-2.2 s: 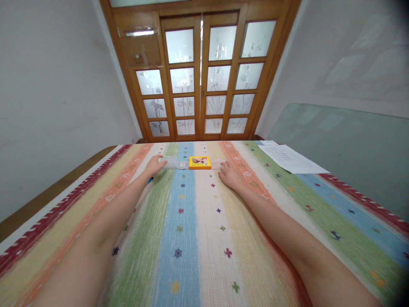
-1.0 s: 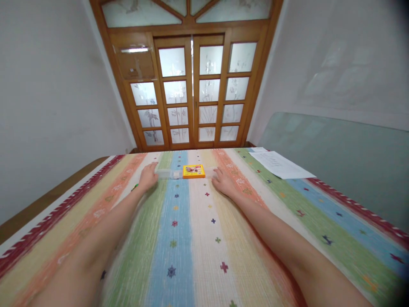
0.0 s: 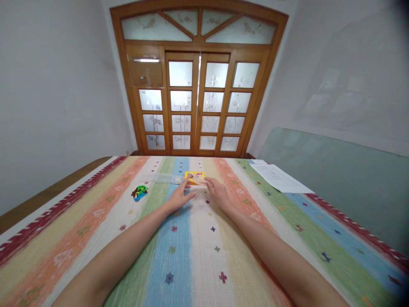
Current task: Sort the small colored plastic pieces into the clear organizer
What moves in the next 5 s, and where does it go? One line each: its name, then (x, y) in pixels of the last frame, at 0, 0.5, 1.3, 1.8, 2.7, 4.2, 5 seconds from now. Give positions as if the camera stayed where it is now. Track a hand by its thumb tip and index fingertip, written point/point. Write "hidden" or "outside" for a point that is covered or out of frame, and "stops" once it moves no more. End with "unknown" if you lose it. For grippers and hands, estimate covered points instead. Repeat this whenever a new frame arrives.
clear plastic hinged box: (199, 188) (193, 191) (198, 196) (198, 194) (214, 180) hidden (213, 177)
left hand: (195, 194)/(193, 178) (197, 193)/(190, 178) (196, 200)/(196, 179) (194, 199)/(192, 181) (190, 198)/(192, 190) stops
right hand: (208, 183)/(204, 179) (198, 194)/(195, 193) (209, 183)/(207, 186) (207, 185)/(207, 179) (222, 188)/(218, 188) (207, 167)/(206, 163) (213, 179)/(211, 181)

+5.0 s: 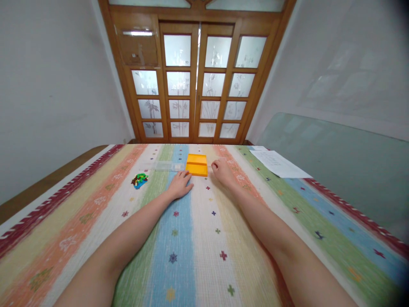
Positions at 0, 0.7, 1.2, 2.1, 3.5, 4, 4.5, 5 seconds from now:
small clear box with white label: (178, 167) (178, 167) (178, 167) (192, 173) (181, 166) stops
left hand: (193, 185)/(193, 177) (195, 182)/(193, 175) (179, 173)/(181, 162) (197, 174)/(193, 167) (179, 171)/(179, 163) (175, 171)/(176, 171) (177, 172)/(179, 170) (171, 169)/(172, 163)
right hand: (214, 166)/(211, 168) (212, 172)/(211, 173) (209, 171)/(208, 172) (199, 176)/(196, 174) (204, 171)/(201, 168) (209, 171)/(207, 169) (208, 174)/(206, 171) (209, 173)/(208, 168)

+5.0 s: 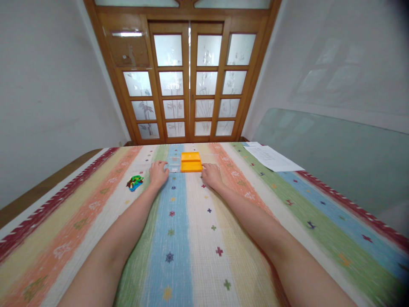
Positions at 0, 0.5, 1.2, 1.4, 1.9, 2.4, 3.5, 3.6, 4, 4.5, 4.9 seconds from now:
clear plastic hinged box: hidden hidden (159, 168) (161, 166) (188, 172) (187, 174) (187, 170) (176, 166) (160, 163) stops
left hand: (166, 169)/(167, 163) (162, 173)/(164, 164) (162, 172)/(161, 164) (163, 169)/(159, 162) (190, 174)/(188, 170) (191, 174)/(188, 166) (178, 173)/(181, 161) (170, 168)/(170, 157) (157, 168)/(154, 160) (158, 169)/(160, 166) (161, 170)/(163, 168)
right hand: (204, 171)/(203, 166) (204, 171)/(202, 166) (204, 171)/(202, 166) (203, 171)/(202, 166) (194, 175)/(191, 170) (194, 175)/(192, 174) (203, 165)/(200, 166) (201, 166)/(198, 166) (199, 169)/(196, 169) stops

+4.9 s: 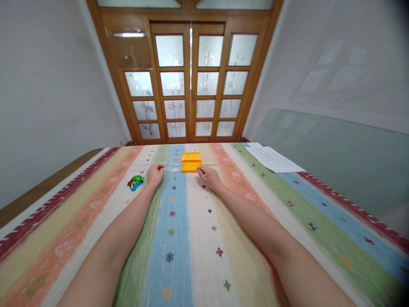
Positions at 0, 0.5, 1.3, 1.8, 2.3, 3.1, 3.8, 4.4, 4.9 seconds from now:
clear plastic hinged box: (146, 166) (146, 166) (143, 168) (142, 168) (140, 168) (186, 172) (192, 175) (190, 170) (144, 161)
left hand: (161, 169)/(164, 168) (150, 167)/(149, 163) (150, 172)/(145, 166) (148, 172)/(142, 165) (146, 169)/(139, 163) (191, 173)/(184, 161) (194, 180)/(190, 164) (180, 174)/(184, 160) (141, 166)/(136, 157)
right hand: (198, 171)/(197, 172) (198, 171)/(197, 173) (198, 172)/(197, 174) (198, 172)/(197, 174) (198, 172)/(197, 174) (195, 174)/(192, 170) (200, 170)/(198, 171) (204, 166)/(201, 165) (201, 168)/(199, 167)

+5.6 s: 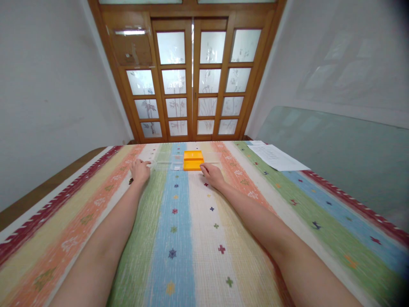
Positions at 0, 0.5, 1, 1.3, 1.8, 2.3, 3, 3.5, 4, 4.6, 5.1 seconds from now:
pile of small colored plastic pieces: (131, 181) (131, 181) (131, 181) (131, 181) (131, 181) (140, 180) (181, 187) (181, 187) (181, 187) (181, 187) (186, 188)
left hand: (147, 168)/(150, 164) (146, 170)/(149, 168) (146, 169)/(148, 169) (151, 170)/(153, 169) (144, 166)/(145, 164) (146, 178)/(144, 172) (187, 192)/(190, 181) (159, 176)/(156, 172) (166, 178)/(165, 172) (180, 182)/(180, 173) (195, 192)/(197, 180)
right hand: (202, 168)/(200, 168) (202, 169)/(200, 171) stops

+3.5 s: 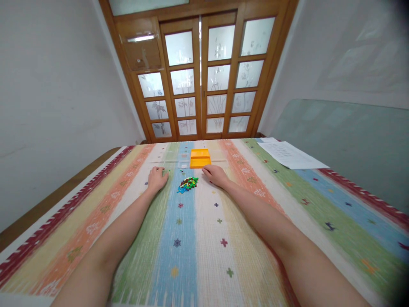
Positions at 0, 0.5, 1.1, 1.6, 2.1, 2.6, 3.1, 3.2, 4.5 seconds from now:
pile of small colored plastic pieces: (187, 184) (187, 184) (187, 184) (192, 184) (194, 179) stops
left hand: (167, 173)/(164, 170) (174, 175)/(173, 170) (187, 179)/(187, 171) (200, 189)/(202, 178) (198, 179)/(196, 174) (197, 180)/(197, 175) (197, 180)/(196, 174) (196, 180)/(196, 174) (192, 179)/(194, 177)

